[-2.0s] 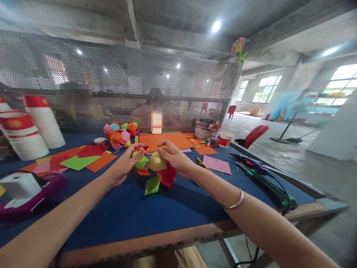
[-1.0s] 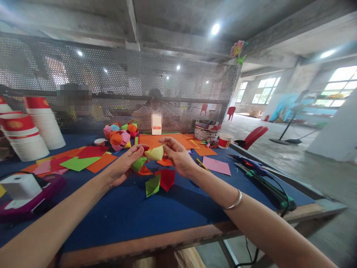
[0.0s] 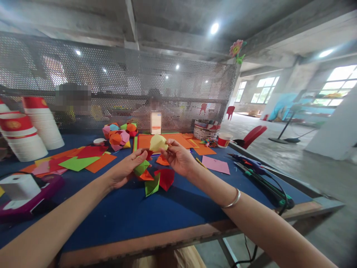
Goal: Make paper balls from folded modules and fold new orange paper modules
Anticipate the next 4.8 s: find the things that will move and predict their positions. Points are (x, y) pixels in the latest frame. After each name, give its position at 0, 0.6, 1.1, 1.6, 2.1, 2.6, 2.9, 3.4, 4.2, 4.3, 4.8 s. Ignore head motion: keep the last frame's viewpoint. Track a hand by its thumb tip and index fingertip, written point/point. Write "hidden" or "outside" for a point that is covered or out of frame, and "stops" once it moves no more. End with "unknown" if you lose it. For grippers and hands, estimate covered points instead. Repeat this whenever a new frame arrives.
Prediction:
partly assembled multicolored paper ball: (143, 167) (138, 160) stops
yellow folded paper module: (158, 144) (149, 146) (150, 148) (148, 149) (147, 150) (145, 152) (144, 153) (144, 153) (150, 152) (150, 152) (148, 155)
left hand: (151, 153)/(151, 151) (141, 143)/(144, 147) (139, 141)/(145, 146) (139, 139)/(146, 145) (136, 140)/(146, 144) (138, 138)/(146, 144) (140, 139)/(144, 143) (139, 138)/(143, 142) (146, 160)/(139, 142) (147, 164)/(141, 143) (148, 164)/(143, 148)
right hand: (163, 146)/(168, 142) (152, 149)/(155, 146) (151, 152)/(155, 150) (151, 154)/(154, 152) (150, 154)/(147, 142) (149, 157)/(145, 144) (147, 158)/(144, 146) (148, 159)/(145, 147) (149, 155)/(149, 146) (149, 155)/(149, 147) (148, 159)/(146, 148)

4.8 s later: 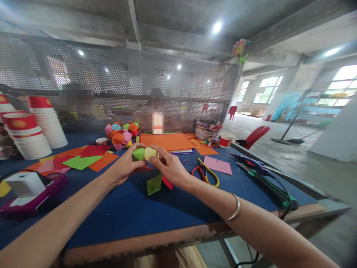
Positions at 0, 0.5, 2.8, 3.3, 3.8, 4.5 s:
partly assembled multicolored paper ball: (139, 156) (140, 157) (145, 158) stops

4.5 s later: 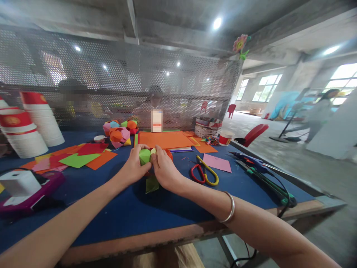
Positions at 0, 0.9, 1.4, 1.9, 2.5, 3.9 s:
partly assembled multicolored paper ball: (145, 157) (142, 151) (140, 148) (143, 146) (146, 149) (145, 151)
yellow folded paper module: (153, 152) (151, 147) (149, 144) (151, 145) (148, 155) (151, 164)
right hand: (151, 154)/(149, 147) (143, 152)/(152, 145) (131, 168)/(142, 153) (145, 161)/(149, 149) (151, 160)/(153, 143) (140, 173)/(148, 141)

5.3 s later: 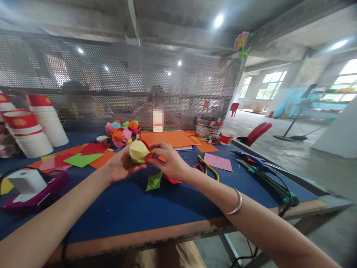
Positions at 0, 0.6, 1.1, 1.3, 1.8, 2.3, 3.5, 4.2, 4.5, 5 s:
partly assembled multicolored paper ball: (142, 153) (145, 153) (142, 153) (139, 151) (137, 151) (122, 137) (147, 159) stops
yellow folded paper module: (138, 151) (140, 151) (133, 145) (130, 142) (127, 141) (108, 128) (140, 149) stops
red folded paper module: (173, 179) (173, 179) (173, 179) (173, 179) (170, 172) (168, 144) (155, 150) stops
right hand: (147, 160)/(146, 159) (149, 159)/(150, 162) (154, 151)/(153, 153) (161, 152)/(161, 156) (170, 185)/(166, 170) (165, 144)/(167, 136) (156, 147)/(165, 145) (153, 152)/(162, 150) (155, 149)/(161, 149) (155, 148)/(159, 142)

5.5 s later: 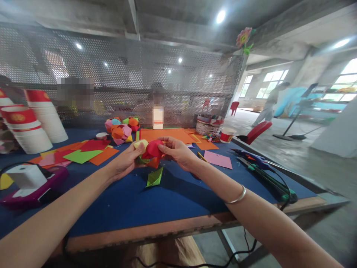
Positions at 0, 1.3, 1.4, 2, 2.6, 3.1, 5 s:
partly assembled multicolored paper ball: (149, 158) (153, 142) (154, 142) (158, 144) (155, 148) stops
yellow folded paper module: (141, 144) (140, 144) (141, 144) (148, 148) (144, 155) stops
red folded paper module: (155, 148) (149, 132) (150, 132) (154, 133) (149, 139) (148, 141) (147, 145)
left hand: (148, 142)/(149, 143) (143, 133)/(155, 137) (143, 134)/(155, 137) (151, 141)/(158, 143) (144, 132)/(141, 125) (152, 146)/(151, 135) (156, 162)/(154, 139)

